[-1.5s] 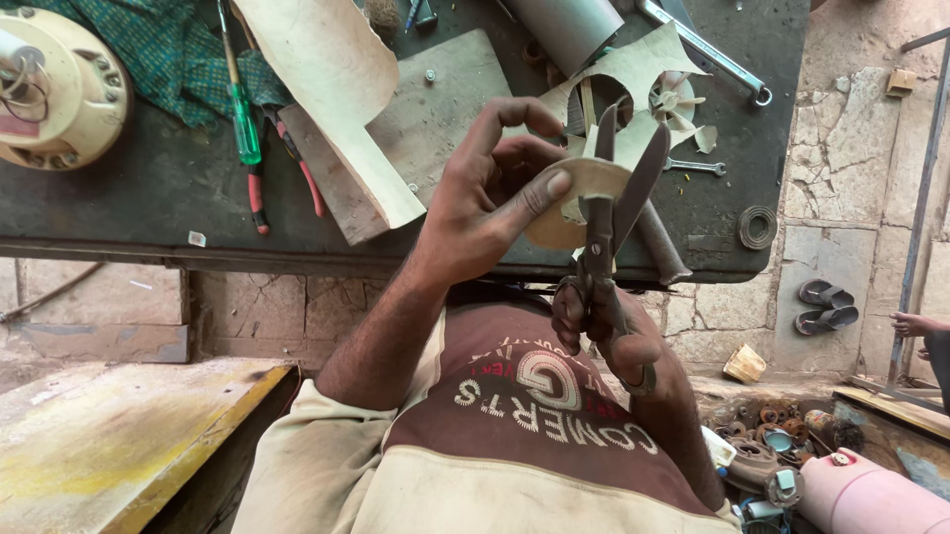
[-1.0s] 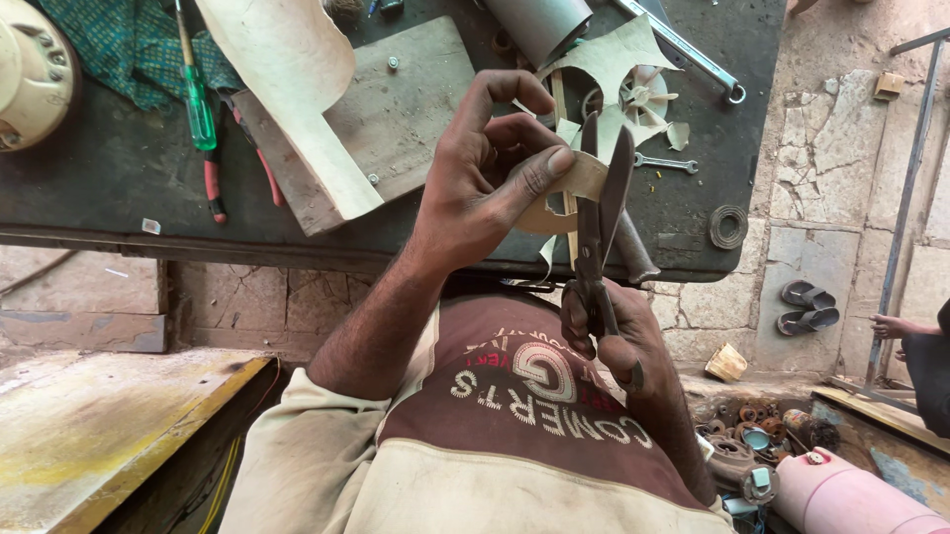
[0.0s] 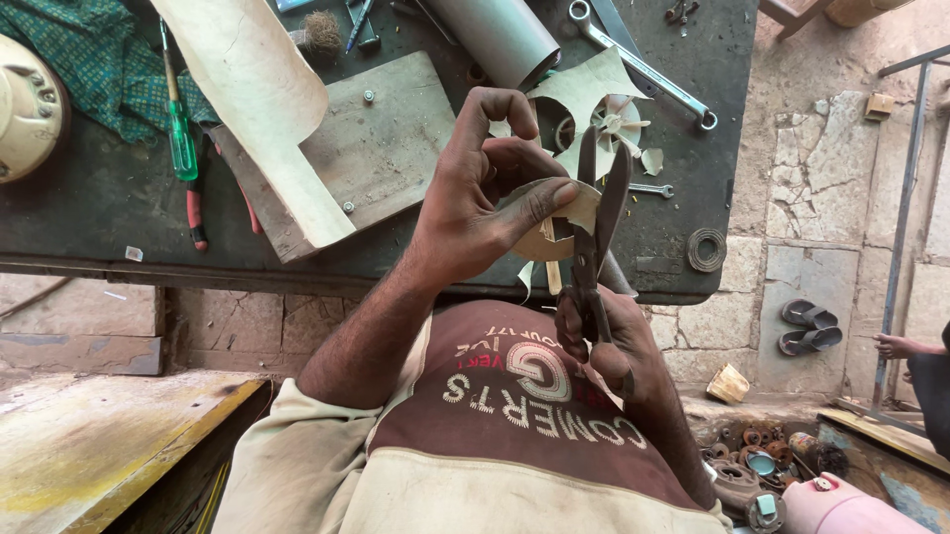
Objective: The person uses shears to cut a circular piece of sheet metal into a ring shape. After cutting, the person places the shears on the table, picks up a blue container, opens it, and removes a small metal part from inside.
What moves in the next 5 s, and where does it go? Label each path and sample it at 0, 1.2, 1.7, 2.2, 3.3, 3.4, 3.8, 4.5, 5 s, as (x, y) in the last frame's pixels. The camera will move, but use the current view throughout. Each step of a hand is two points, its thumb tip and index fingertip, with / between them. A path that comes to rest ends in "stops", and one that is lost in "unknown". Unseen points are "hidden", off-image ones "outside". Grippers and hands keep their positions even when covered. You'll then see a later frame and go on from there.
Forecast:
beige sheet ring: (555, 220) (543, 206) (551, 196) (547, 195) (549, 204) (547, 204) (538, 195) (545, 212) (532, 210)
left hand: (568, 190)/(531, 134) (566, 183)/(519, 139) (573, 178)/(553, 124) (564, 184)/(564, 178) (565, 195)/(568, 180) (567, 195)/(569, 178) (567, 186)/(571, 171) (560, 194)/(570, 190) (554, 188)/(558, 192)
right hand: (600, 347)/(580, 331) (605, 357)/(568, 334) (617, 356)/(574, 332) (608, 354)/(573, 328) (612, 353)/(572, 328) (603, 353)/(575, 330) (598, 354)/(583, 335) (587, 342)/(588, 335) (602, 355)/(588, 338)

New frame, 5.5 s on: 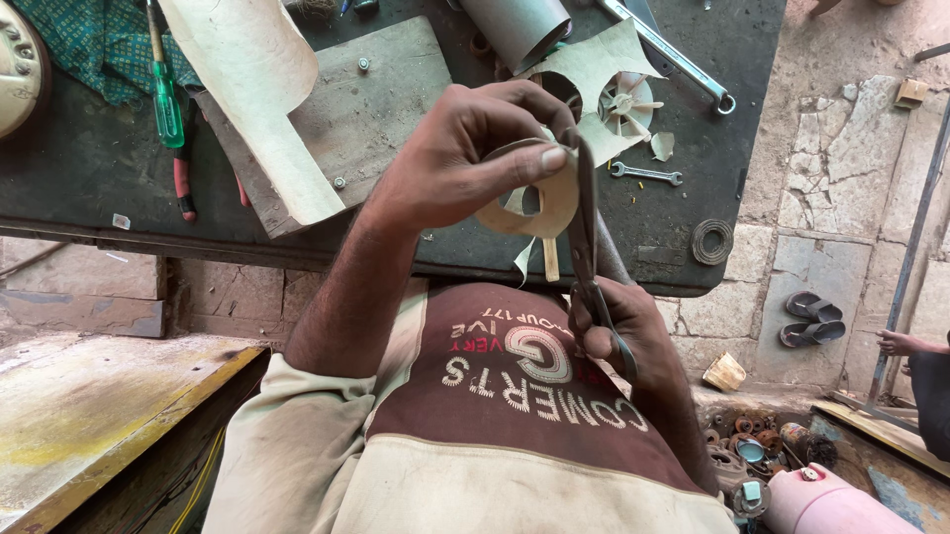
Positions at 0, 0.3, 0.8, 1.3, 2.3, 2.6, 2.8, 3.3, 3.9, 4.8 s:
beige sheet ring: (528, 188) (541, 197) (529, 200) (525, 196) (547, 194) (554, 196) (550, 196) (544, 197) (546, 205) (550, 185)
left hand: (558, 166)/(560, 166) (558, 173)/(555, 176) (555, 180)/(551, 172) (557, 173)/(551, 167) (574, 160)/(569, 161) (571, 158)/(572, 166) (571, 161)/(566, 166) (562, 164)/(560, 163) (572, 179)/(564, 173) (551, 142)/(563, 149)
right hand: (598, 345)/(590, 332) (605, 339)/(574, 320) (598, 346)/(583, 324) (600, 348)/(582, 325) (583, 334)/(573, 315) (603, 340)/(571, 315) (602, 339)/(580, 318) (610, 345)/(587, 323) (610, 350)/(589, 324) (576, 330)/(577, 319)

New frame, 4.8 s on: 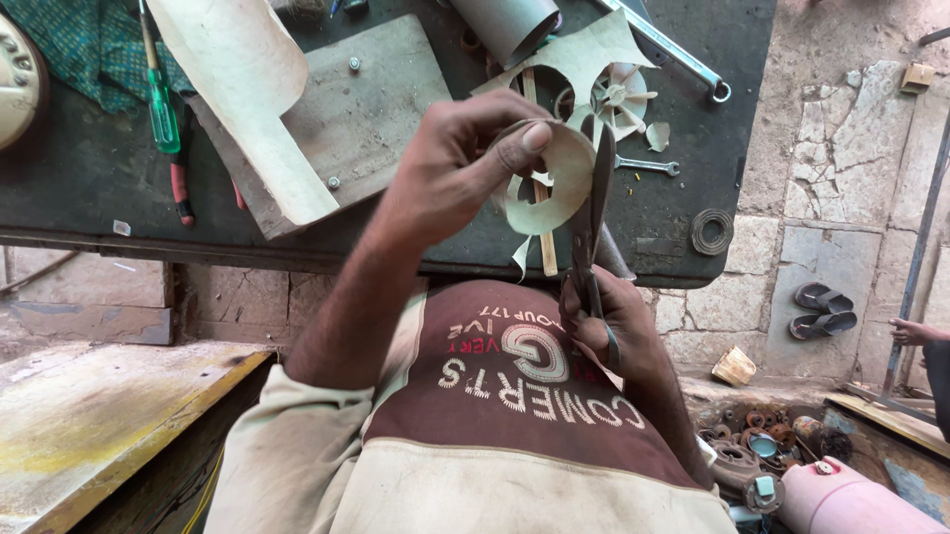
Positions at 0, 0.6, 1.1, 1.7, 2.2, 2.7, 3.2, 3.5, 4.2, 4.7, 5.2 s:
beige sheet ring: (545, 178) (536, 187) (530, 184) (528, 183) (545, 186) (543, 187) (537, 191) (541, 193) (537, 203) (527, 200) (542, 199)
left hand: (544, 134)/(558, 141) (542, 144)/(550, 149) (548, 143)/(546, 152) (551, 144)/(546, 147) (547, 148)/(552, 151) (545, 150)/(552, 150) (547, 155)/(553, 154) (550, 160)/(556, 159) (557, 173)/(551, 175) (553, 162)/(550, 168) (551, 167)/(554, 161)
right hand: (575, 324)/(577, 313) (589, 334)/(580, 316) (586, 337)/(580, 318) (570, 333)/(581, 319) (586, 332)/(567, 306) (592, 331)/(580, 309) (585, 336)/(581, 320) (581, 340)/(577, 318) (586, 346)/(582, 322) (581, 344)/(581, 324) (571, 332)/(577, 317)

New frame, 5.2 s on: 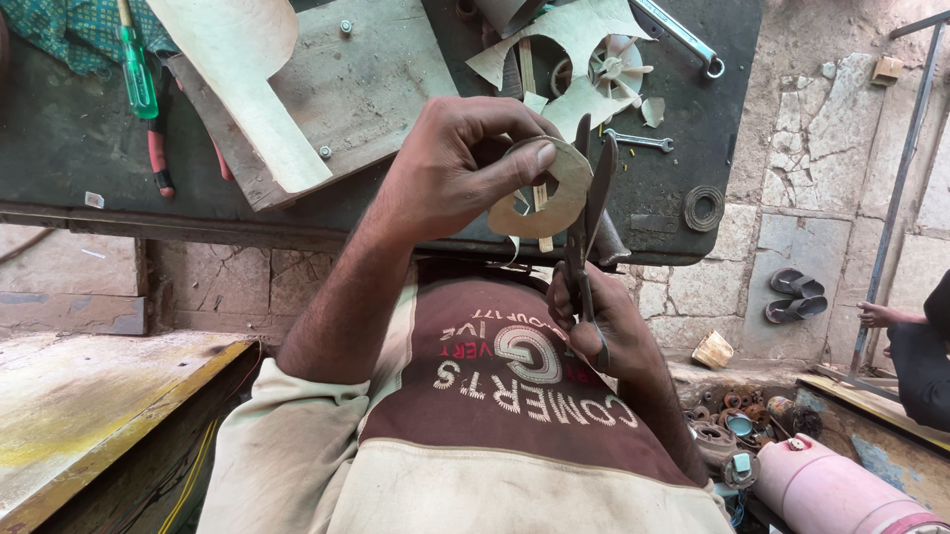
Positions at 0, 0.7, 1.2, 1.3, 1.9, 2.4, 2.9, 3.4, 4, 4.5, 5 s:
dark metal shears: (577, 243) (580, 238) (591, 219) (596, 212) (592, 220) (592, 230) (593, 223) (587, 225) (580, 230) (572, 232) (568, 232)
beige sheet ring: (540, 187) (533, 179) (574, 146) (587, 134) (567, 136) (575, 154) (571, 152) (557, 152) (541, 152) (526, 156) (532, 148)
left hand: (551, 154)/(553, 147) (554, 148)/(556, 139) (564, 162)/(551, 39) (584, 221)/(563, 78) (585, 142)/(582, 76) (604, 156)/(597, 89) (603, 153)/(600, 87) (584, 153)/(589, 91) (577, 152)/(578, 103) (563, 158)/(557, 106) (562, 126)/(544, 90)
right hand: (568, 323)/(571, 307) (584, 332)/(579, 310) (587, 306)/(571, 291) (592, 298)/(573, 284) (583, 314)/(570, 293) (594, 319)/(561, 289) (583, 311)/(577, 293) (584, 320)/(572, 295) (575, 321)/(572, 303) (566, 321)/(569, 309) (553, 314)/(553, 297)

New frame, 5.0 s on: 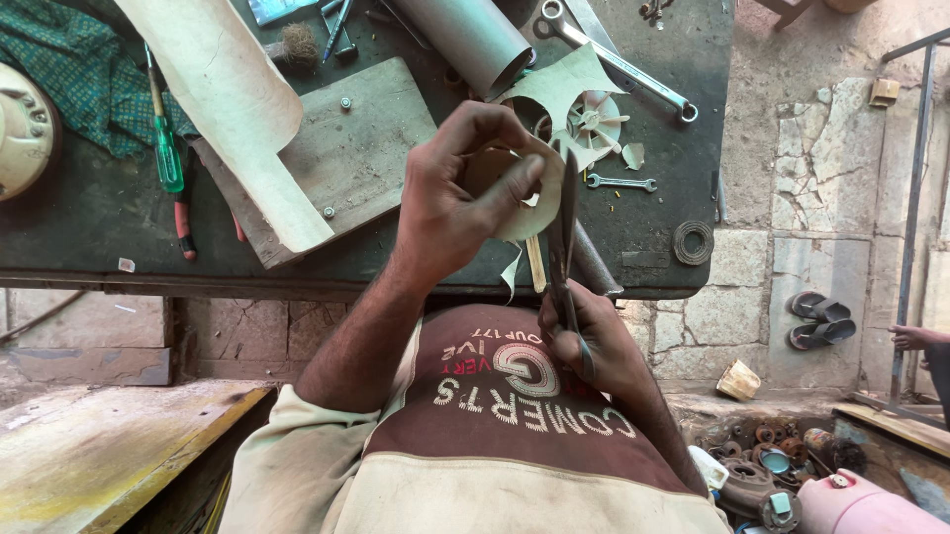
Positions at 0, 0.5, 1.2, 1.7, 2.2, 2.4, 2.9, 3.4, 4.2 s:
beige sheet ring: (517, 187) (527, 202) (519, 211) (512, 211) (503, 215) (505, 215) (509, 218) (501, 216) (506, 224)
left hand: (541, 167)/(523, 137) (555, 189)/(541, 154) (549, 183)/(530, 138) (510, 178)/(524, 164) (506, 178)/(522, 163) (512, 179)/(528, 165) (520, 181)/(534, 164) (523, 175)/(512, 137) (524, 182)/(526, 159)
right hand: (550, 338)/(552, 323) (558, 337)/(557, 319) (566, 347)/(563, 330) (574, 351)/(563, 329) (574, 355)/(572, 333) (571, 353)/(569, 333) stops

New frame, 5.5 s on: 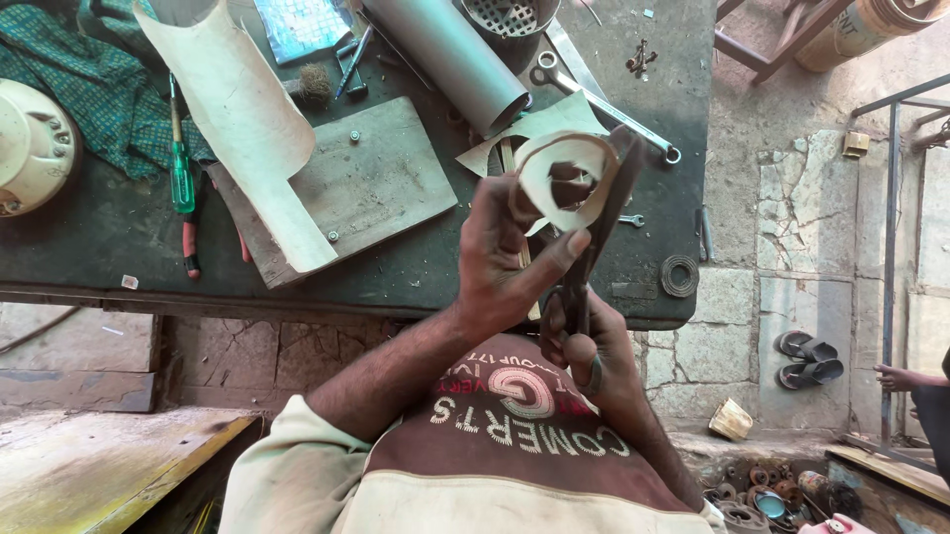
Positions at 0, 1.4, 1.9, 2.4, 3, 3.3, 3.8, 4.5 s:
beige sheet ring: (567, 178) (567, 204) (555, 195) (544, 194) stops
left hand: (573, 239)/(543, 194) (583, 229)/(589, 194) (573, 218)/(581, 169) (577, 197)/(572, 176) (558, 198)/(565, 144) (555, 190)/(561, 131) (550, 199)/(553, 132) (533, 206)/(546, 140)
right hand: (585, 352)/(557, 326) (590, 354)/(563, 330) (561, 340)/(577, 339) (571, 346)/(576, 339) (587, 358)/(579, 343) (588, 359)/(578, 342) (574, 353)/(575, 342) (579, 355)/(577, 345)

